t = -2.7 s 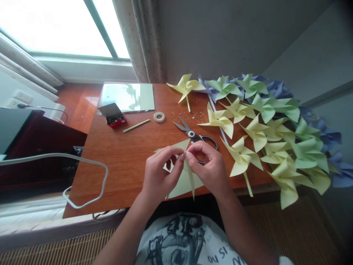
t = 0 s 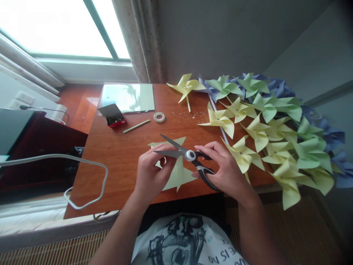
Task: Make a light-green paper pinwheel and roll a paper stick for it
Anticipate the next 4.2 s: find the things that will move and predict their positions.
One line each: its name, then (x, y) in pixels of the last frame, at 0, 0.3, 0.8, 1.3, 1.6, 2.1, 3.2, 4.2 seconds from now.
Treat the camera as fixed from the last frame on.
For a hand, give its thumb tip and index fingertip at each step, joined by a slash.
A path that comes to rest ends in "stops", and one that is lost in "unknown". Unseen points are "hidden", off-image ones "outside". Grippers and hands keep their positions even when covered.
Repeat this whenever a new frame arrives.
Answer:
light-green pinwheel paper: (176, 167) (176, 167) (176, 167) (176, 167) (175, 165) (173, 169) (175, 172) (177, 176)
black-and-white scissors: (192, 158) (193, 158) (193, 158) (194, 154) (199, 138) (200, 136) (194, 134) (190, 128)
left hand: (175, 155)/(180, 156) (175, 155)/(180, 157) (175, 155)/(180, 156) (176, 153)/(178, 154) (175, 150)/(174, 151) (177, 151)/(173, 153) (183, 156)/(179, 159) (180, 157)/(180, 158)
right hand: (193, 172)/(194, 147) (193, 172)/(193, 147) (193, 171)/(193, 147) (193, 166)/(195, 145) (201, 145)/(189, 141) (198, 145)/(197, 136) (198, 148)/(199, 137) (183, 157)/(182, 158)

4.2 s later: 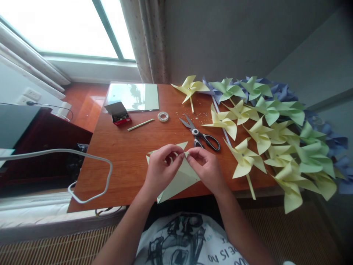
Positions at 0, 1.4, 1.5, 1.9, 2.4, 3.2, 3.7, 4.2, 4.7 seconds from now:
light-green pinwheel paper: (180, 174) (185, 152) stops
small metal pin: hidden hidden hidden hidden hidden hidden hidden (179, 131) (187, 138)
left hand: (183, 155)/(184, 156) (122, 115)/(120, 114) (122, 116)/(121, 114) (122, 117)/(125, 116) (123, 117)/(123, 117) (123, 118)/(123, 118) (123, 115)/(123, 115) (180, 129)/(178, 133) (189, 139)/(187, 141)
right hand: (186, 156)/(185, 157) (198, 129)/(196, 130) (201, 128)/(198, 128) (205, 128)/(201, 128) (203, 129)/(200, 129) (202, 130)/(198, 131) (201, 130)/(198, 131) (194, 135)/(191, 137) (189, 140)/(185, 141)

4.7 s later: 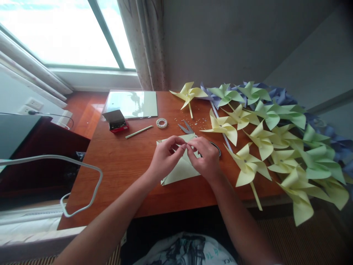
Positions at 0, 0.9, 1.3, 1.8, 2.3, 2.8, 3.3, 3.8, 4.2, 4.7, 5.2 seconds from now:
light-green pinwheel paper: (181, 163) (181, 163) (181, 163) (181, 163) (182, 162) (183, 156) (189, 146) (193, 155) (186, 151) stops
left hand: (188, 146)/(186, 148) (181, 149)/(183, 151) (180, 148)/(182, 151) (177, 146)/(179, 148) (178, 147)/(179, 149) (177, 145)/(179, 148) (160, 129)/(160, 130) (182, 150)/(179, 148) (187, 151)/(182, 148) (185, 152)/(182, 147) (184, 149)/(185, 143)
right hand: (189, 147)/(184, 148) (187, 149)/(186, 153) (186, 148)/(184, 151) (197, 141)/(195, 138) (194, 144)/(191, 140) (195, 141)/(192, 141) (198, 142)/(199, 137) (199, 141)/(201, 135) (190, 145)/(196, 132) stops

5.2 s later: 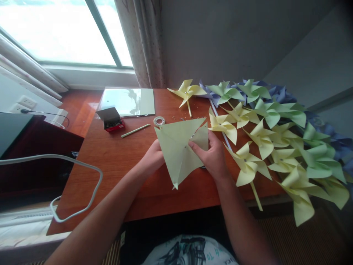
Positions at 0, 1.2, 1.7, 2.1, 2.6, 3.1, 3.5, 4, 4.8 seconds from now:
light-green pinwheel paper: (184, 148) (183, 145) (172, 137) (172, 137) (174, 138) (174, 137) (173, 138) (172, 141) (174, 139)
small metal pin: (185, 147) (185, 145) (178, 136) (177, 137) hidden hidden hidden hidden hidden
left hand: (182, 148)/(184, 142) (180, 145)/(183, 139) (173, 136)/(174, 134) (173, 136)/(174, 134) (175, 138)/(177, 137) (175, 138)/(176, 141) (174, 137)/(175, 141) (171, 136)/(177, 142) (180, 147)/(180, 141)
right hand: (189, 142)/(195, 133) (190, 142)/(197, 130) (187, 152)/(180, 147) (166, 166)/(162, 167) (182, 148)/(179, 151) (186, 144)/(185, 147) (187, 143)/(185, 146) (187, 143)/(186, 146) (186, 146)/(187, 149)

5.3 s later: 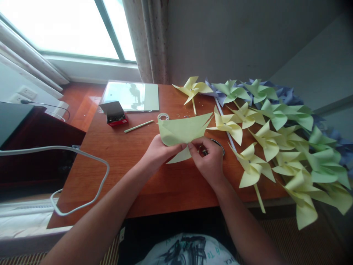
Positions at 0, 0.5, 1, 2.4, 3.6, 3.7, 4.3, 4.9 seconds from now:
light-green pinwheel paper: (184, 137) (180, 134) (175, 133) (183, 140) stops
left hand: (190, 147)/(186, 138) (182, 138)/(178, 128) (176, 134)/(173, 123) (187, 147)/(184, 139) (186, 143)/(183, 138) (187, 145)/(185, 139) (185, 144)/(183, 138) (185, 143)/(182, 138)
right hand: (190, 145)/(192, 150) (201, 137)/(199, 137) (202, 139)/(194, 138) (187, 147)/(192, 153) (202, 136)/(202, 138) (208, 133)/(211, 131) (210, 136)/(214, 131) (207, 141)/(208, 139)

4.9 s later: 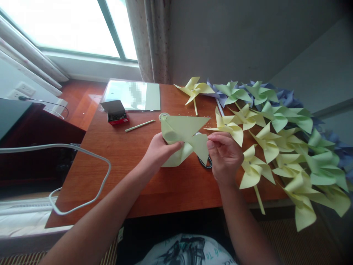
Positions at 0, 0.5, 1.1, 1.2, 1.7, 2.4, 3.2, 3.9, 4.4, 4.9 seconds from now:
light-green pinwheel paper: (185, 139) (182, 140) (181, 140) (181, 140) (178, 139) (189, 146) (185, 144) (185, 144) (184, 143) (181, 140)
left hand: (186, 143)/(184, 138) (186, 145)/(186, 138) (188, 144)/(187, 133) (188, 144)/(187, 133) (189, 144)/(186, 136) (183, 149)/(185, 151) (192, 148)/(188, 141) (193, 149)/(188, 142) (194, 148)/(188, 142) (188, 142)/(181, 140)
right hand: (209, 141)/(210, 140) (194, 147)/(187, 147) (193, 147)/(185, 146) (193, 146)/(185, 147) (194, 146)/(185, 146) (201, 144)/(197, 140) (194, 145)/(193, 141) (193, 145)/(193, 141) (193, 144)/(191, 142) (193, 145)/(190, 146)

